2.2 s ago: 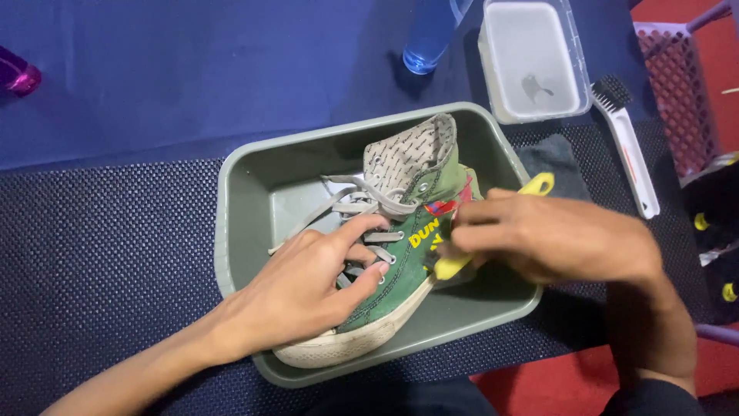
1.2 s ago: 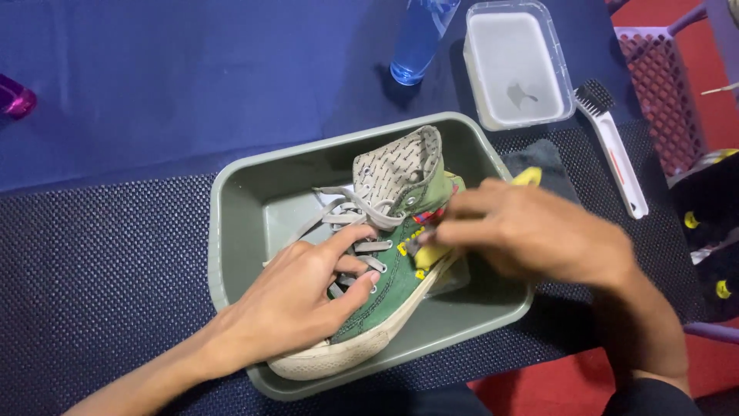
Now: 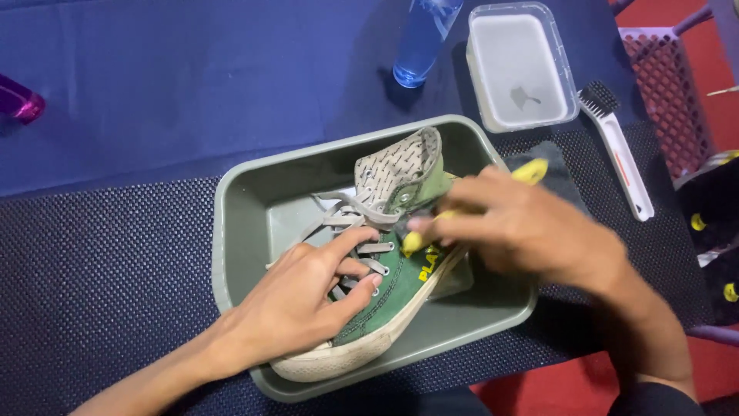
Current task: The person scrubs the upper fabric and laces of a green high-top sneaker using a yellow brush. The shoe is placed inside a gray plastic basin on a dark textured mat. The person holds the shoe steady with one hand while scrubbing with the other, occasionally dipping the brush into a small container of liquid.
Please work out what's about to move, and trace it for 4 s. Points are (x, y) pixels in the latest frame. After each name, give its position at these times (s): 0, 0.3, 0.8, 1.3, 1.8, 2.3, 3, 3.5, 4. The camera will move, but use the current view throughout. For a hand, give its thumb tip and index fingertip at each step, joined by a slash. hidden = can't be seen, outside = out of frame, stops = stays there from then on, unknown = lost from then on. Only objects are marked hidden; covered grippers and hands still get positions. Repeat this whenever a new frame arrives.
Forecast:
yellow scrub brush: (475, 207) (491, 183) (491, 179) (501, 171) (488, 173) (462, 192) (473, 181) (510, 181) (483, 183)
left hand: (374, 281)/(379, 238) (374, 281)/(381, 236) (375, 282)/(385, 236) (375, 281)/(384, 234) (376, 281)/(385, 236) (375, 280)/(375, 239) (375, 282)/(370, 202) (376, 286)/(379, 211) (388, 266)/(371, 210)
right hand: (466, 227)/(414, 227) (481, 199)/(430, 197) (482, 200)/(429, 190) (481, 194)/(446, 190) (466, 191)/(426, 186) (450, 203)/(395, 206) (462, 183)/(402, 189) (478, 196)/(440, 189) (471, 200)/(412, 195)

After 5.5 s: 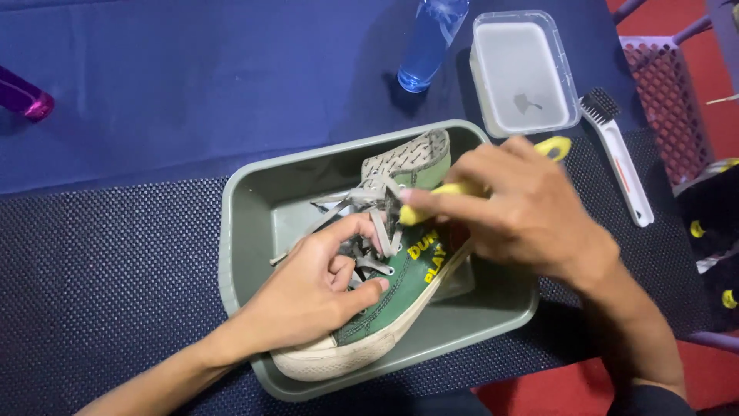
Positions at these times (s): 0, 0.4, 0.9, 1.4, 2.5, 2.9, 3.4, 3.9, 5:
yellow scrub brush: (484, 183) (482, 191) (484, 187) (487, 191) (474, 206) (603, 110) (578, 107) (529, 177) (492, 185)
left hand: (383, 285)/(378, 259) (383, 288)/(381, 269) (379, 289)/(377, 273) (378, 291)/(376, 273) (377, 291)/(381, 270) (374, 279)/(389, 245) (375, 286)/(407, 267) (376, 284)/(398, 261) (376, 282)/(383, 258)
right hand: (464, 194)/(410, 191) (455, 204)/(403, 202) (464, 194)/(407, 196) (458, 197)/(404, 199) (463, 218)/(401, 220) (579, 124)/(577, 72) (560, 117)/(551, 90) (522, 188)/(480, 189) (452, 190)/(416, 183)

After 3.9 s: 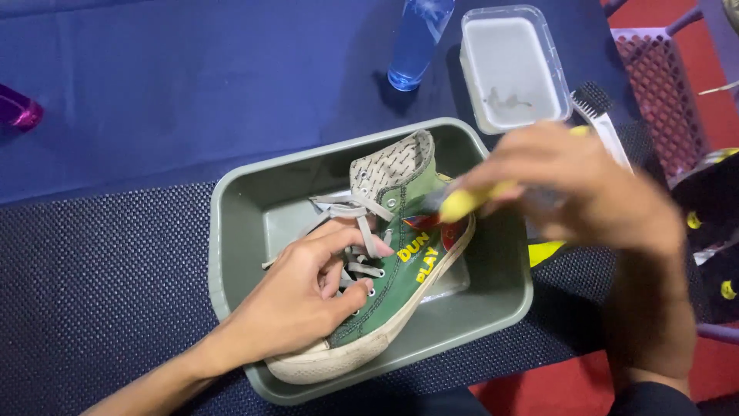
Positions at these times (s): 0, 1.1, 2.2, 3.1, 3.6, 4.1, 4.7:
yellow scrub brush: (515, 174) (478, 183) (473, 189) (460, 192) (451, 193) (454, 184) (460, 182)
left hand: (365, 286)/(387, 263) (364, 284)/(371, 260) (372, 285)/(382, 211) (369, 291)/(382, 210) (372, 291)/(389, 217) (372, 294)/(384, 206) (368, 290)/(388, 214)
right hand: (509, 185)/(466, 188) (440, 189)/(401, 183) (426, 203)/(397, 193) (441, 200)/(395, 210) (430, 210)/(385, 220) (440, 189)/(390, 207) (426, 195)/(392, 198)

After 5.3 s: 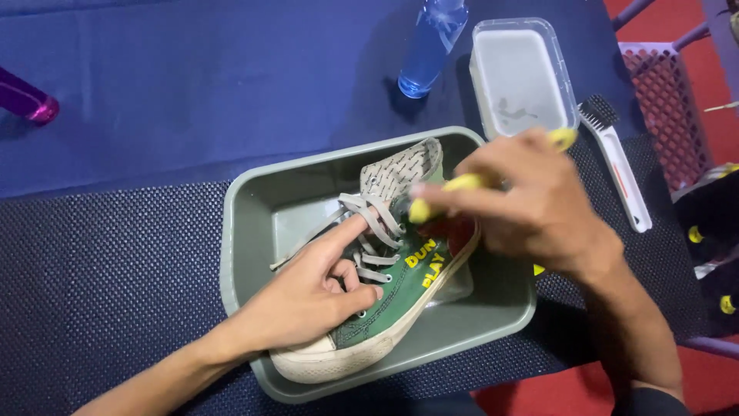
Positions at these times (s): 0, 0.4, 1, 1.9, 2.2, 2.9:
yellow scrub brush: (492, 174) (483, 186) (463, 186) (460, 176) (453, 185) (473, 175)
left hand: (376, 293)/(385, 208) (376, 288)/(386, 204) (378, 284)/(391, 214) (367, 273)/(391, 214) (374, 269)/(388, 234) (376, 271)/(389, 231)
right hand: (459, 181)/(422, 186) (468, 199)/(415, 209) (434, 209)/(399, 205) (432, 198)/(395, 197) (432, 196)/(387, 204) (441, 194)/(405, 191)

